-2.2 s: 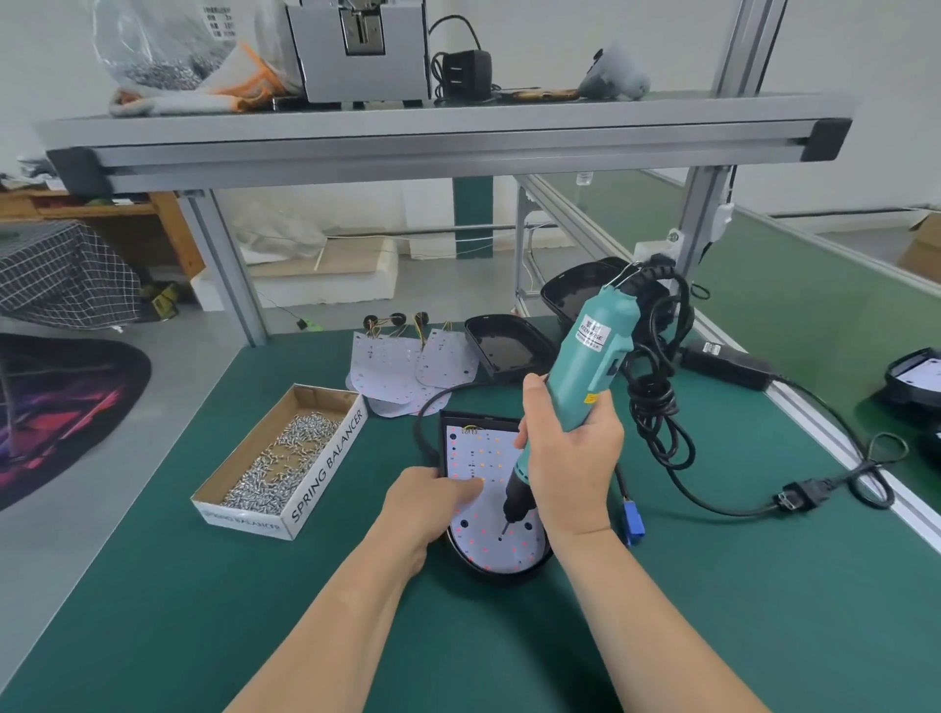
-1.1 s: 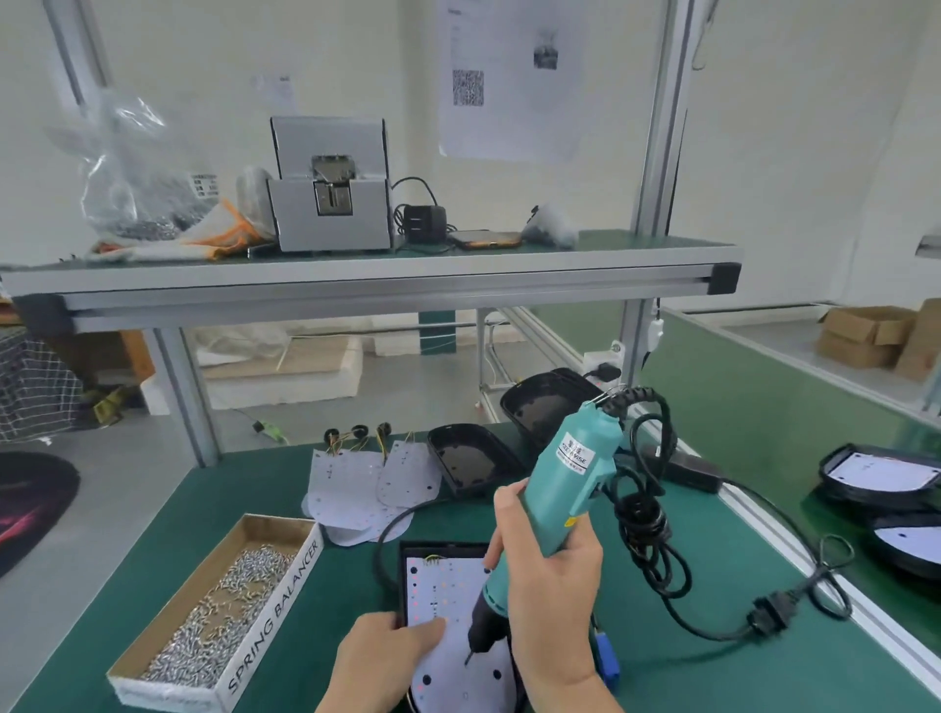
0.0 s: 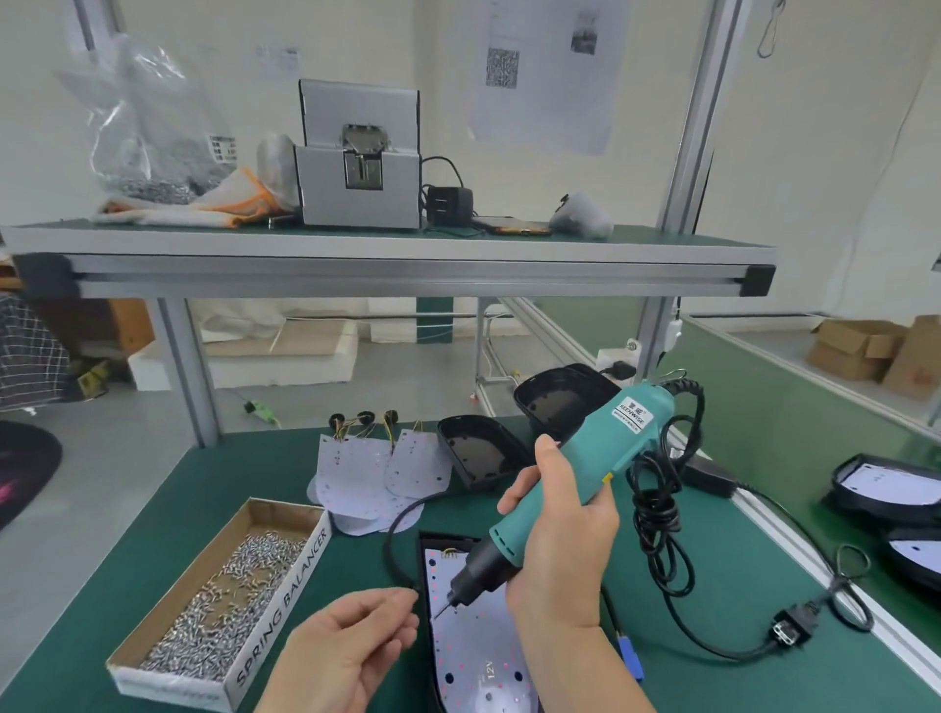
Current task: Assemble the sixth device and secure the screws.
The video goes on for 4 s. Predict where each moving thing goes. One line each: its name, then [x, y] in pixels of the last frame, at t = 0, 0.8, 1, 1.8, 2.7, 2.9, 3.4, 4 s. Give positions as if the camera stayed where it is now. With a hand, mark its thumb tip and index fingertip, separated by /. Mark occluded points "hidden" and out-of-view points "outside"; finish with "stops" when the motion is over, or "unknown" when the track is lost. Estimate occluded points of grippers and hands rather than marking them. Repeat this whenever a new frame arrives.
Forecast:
teal electric screwdriver: [562, 485] [565, 481] [573, 483] [580, 479] [513, 445] [502, 442] [485, 442] [527, 437]
small silver screw: hidden [427, 601] [431, 597] hidden [433, 570] [431, 572] hidden hidden
left hand: [415, 606]/[419, 605] [426, 615]/[445, 615] [433, 613]/[446, 613] [449, 585]/[413, 543] [453, 621]/[452, 619] [451, 619]/[444, 634] [449, 622]/[441, 632] [454, 621]/[450, 629]
right hand: [535, 441]/[545, 461] [536, 435]/[546, 458] [544, 435]/[553, 459] [556, 439]/[562, 448] [479, 427]/[492, 446] [468, 426]/[481, 446] [452, 428]/[466, 449] [493, 411]/[504, 427]

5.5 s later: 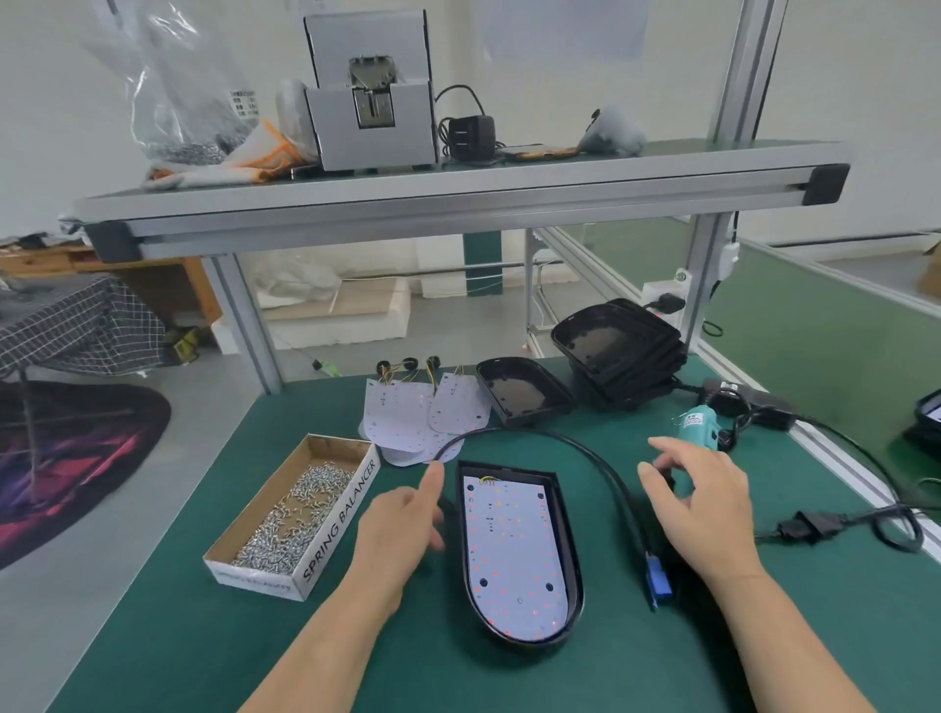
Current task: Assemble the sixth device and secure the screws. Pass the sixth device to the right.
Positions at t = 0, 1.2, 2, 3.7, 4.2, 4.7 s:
teal electric screwdriver: [694, 448] [687, 480] stops
assembled black lamp with white LED board: [516, 551] [515, 552] [536, 560] hidden hidden outside
left hand: [433, 458]/[436, 521] [490, 501]/[484, 500] [511, 476]/[488, 515] unknown
right hand: [644, 468]/[649, 445] [595, 507]/[591, 473] [560, 528]/[551, 510] unknown

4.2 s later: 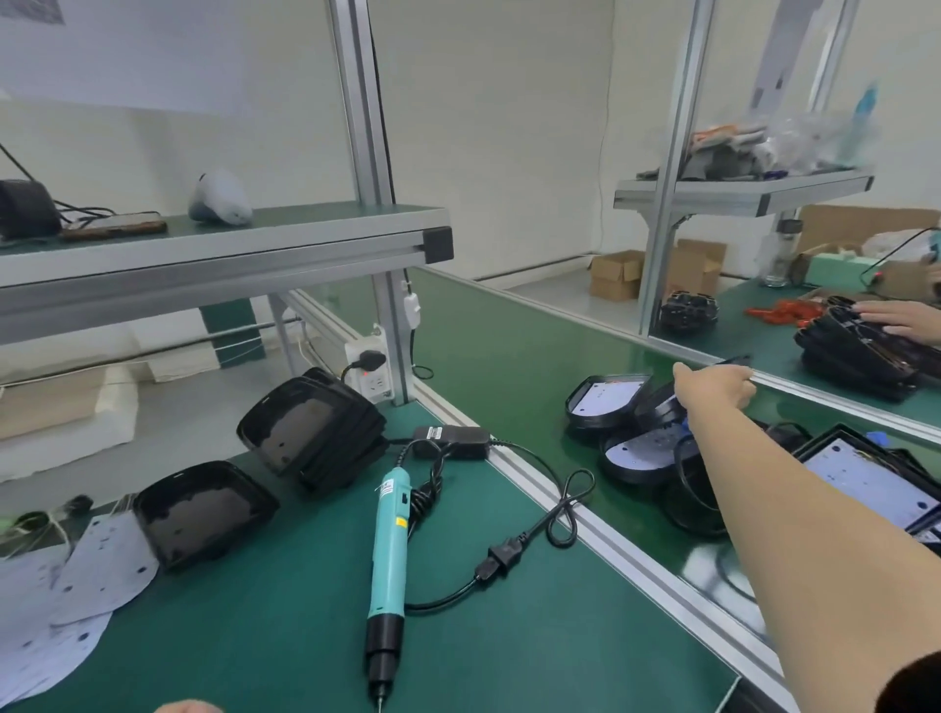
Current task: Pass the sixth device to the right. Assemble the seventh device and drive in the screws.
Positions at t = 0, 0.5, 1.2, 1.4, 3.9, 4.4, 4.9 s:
black plastic lamp housing: [206, 510] [206, 510] [206, 510] [206, 510] hidden outside outside
white LED board with black cable: [103, 566] [103, 566] [103, 566] [103, 566] [180, 541] outside outside

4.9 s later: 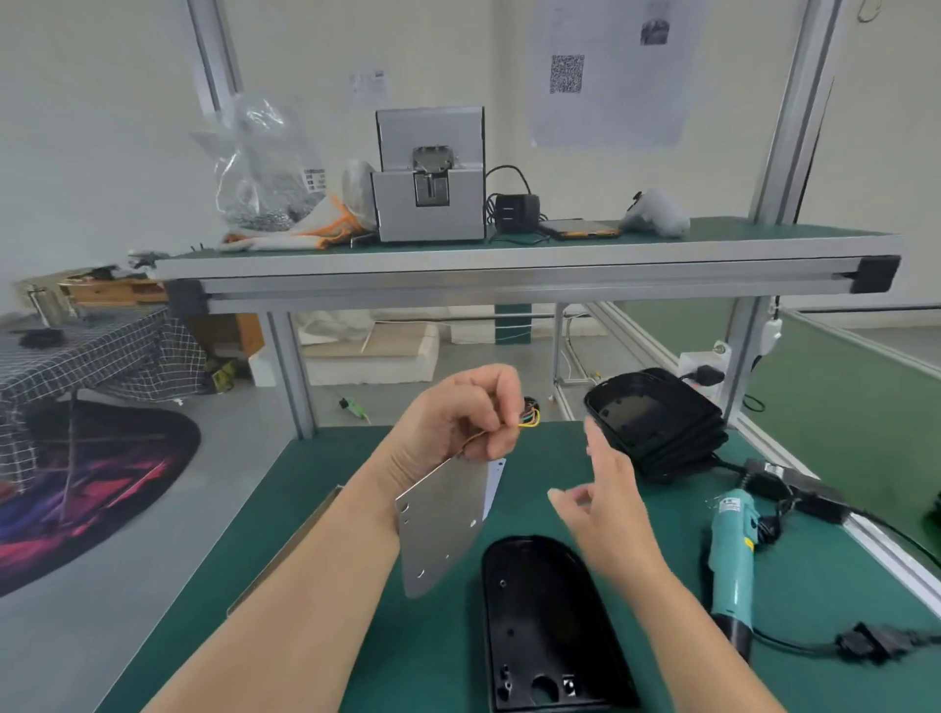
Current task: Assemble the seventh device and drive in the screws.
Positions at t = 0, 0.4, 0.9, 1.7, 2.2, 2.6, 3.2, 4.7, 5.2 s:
black plastic lamp housing: [551, 629] [551, 629] [551, 629] [551, 629] [551, 629] [533, 635] [538, 558] [539, 474] [544, 513]
white LED board with black cable: [441, 517] [410, 586] [385, 591] [416, 553] [402, 628] [443, 647] [424, 645] [490, 622] [486, 623]
left hand: [495, 423]/[511, 419] [489, 459]/[515, 464] [501, 499]/[516, 459] [512, 410]/[521, 427] [481, 520]/[477, 525] [490, 563]/[473, 557] [452, 521]/[452, 524] [476, 490]/[501, 436] [459, 500]/[502, 428]
right hand: [553, 491]/[583, 420] [531, 454]/[511, 459] [584, 405]/[568, 436] [588, 524]/[549, 511] [599, 489]/[596, 511] [628, 475]/[611, 489] [634, 492]/[615, 509] [591, 588]/[556, 573] [581, 566]/[550, 552]

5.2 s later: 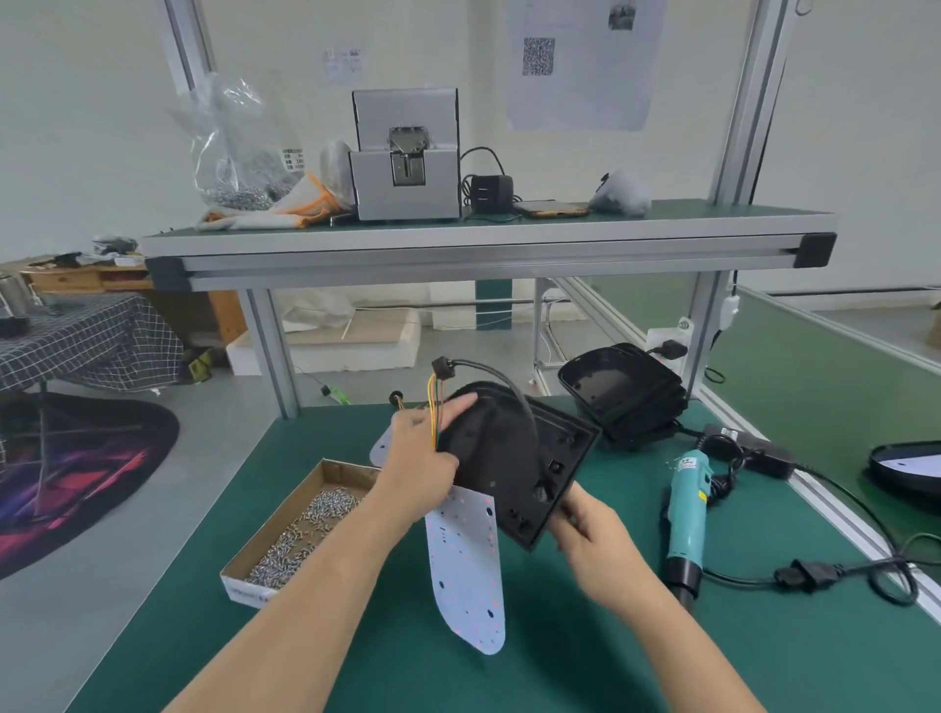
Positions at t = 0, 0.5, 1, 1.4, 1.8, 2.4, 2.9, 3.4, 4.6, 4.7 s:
black plastic lamp housing: [515, 459] [549, 552] [534, 503] [552, 476] [557, 459] [535, 473] [510, 475] [522, 503] [491, 503] [503, 522]
white LED board with black cable: [466, 567] [497, 603] [449, 623] [483, 587] [479, 585] [522, 617] [530, 607] [504, 628] [505, 527] [500, 513]
left hand: [440, 459]/[479, 392] [523, 494]/[528, 515] [506, 427]/[498, 452] [532, 407]/[523, 387] [561, 444]/[535, 418] [510, 443]/[533, 414] [476, 440]/[516, 415] [502, 465]/[532, 438] [477, 419]/[477, 417] [468, 398]/[488, 426]
right hand: [551, 513]/[523, 502] [570, 524]/[551, 530] [629, 513]/[603, 480] [504, 368]/[550, 372] [558, 395]/[579, 389] [560, 419]/[579, 401] [539, 421]/[550, 416] [542, 444]/[552, 443] [549, 476]/[541, 454] [545, 462]/[535, 439]

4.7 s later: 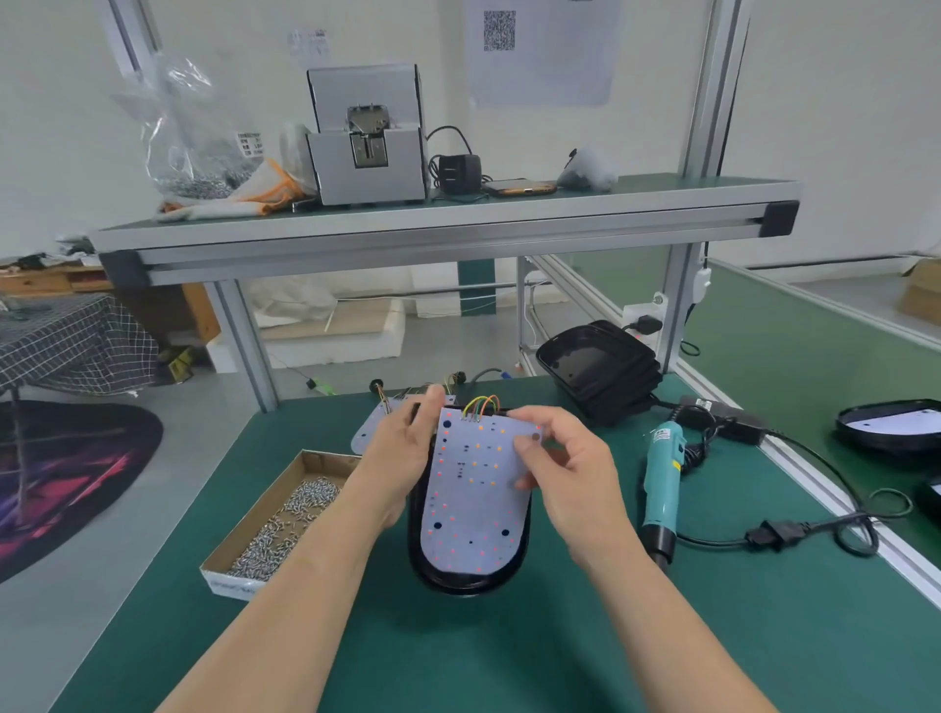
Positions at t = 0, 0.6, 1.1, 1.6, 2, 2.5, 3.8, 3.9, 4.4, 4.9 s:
black plastic lamp housing: [470, 500] [484, 529] [443, 546] [434, 580] [429, 511] [454, 544] [475, 533] [466, 530] [460, 543] [439, 530]
white LED board with black cable: [476, 492] [483, 529] [443, 544] [429, 577] [430, 508] [454, 544] [472, 531] [464, 527] [463, 540] hidden
left hand: [440, 382]/[463, 408] [472, 443]/[464, 437] [434, 436]/[458, 443] [439, 468]/[460, 466] [401, 430]/[425, 426] [448, 445]/[457, 444] [466, 465]/[455, 437] [458, 468]/[449, 441] [455, 479]/[443, 454] [400, 507]/[394, 486]
right hand: [519, 440]/[507, 418] [574, 433]/[573, 401] [473, 534]/[454, 511] [567, 463]/[552, 461] [543, 530]/[567, 550] [494, 479]/[467, 444] [517, 459]/[509, 443] [502, 459]/[496, 444] [495, 533]/[459, 511] [509, 440]/[512, 476]

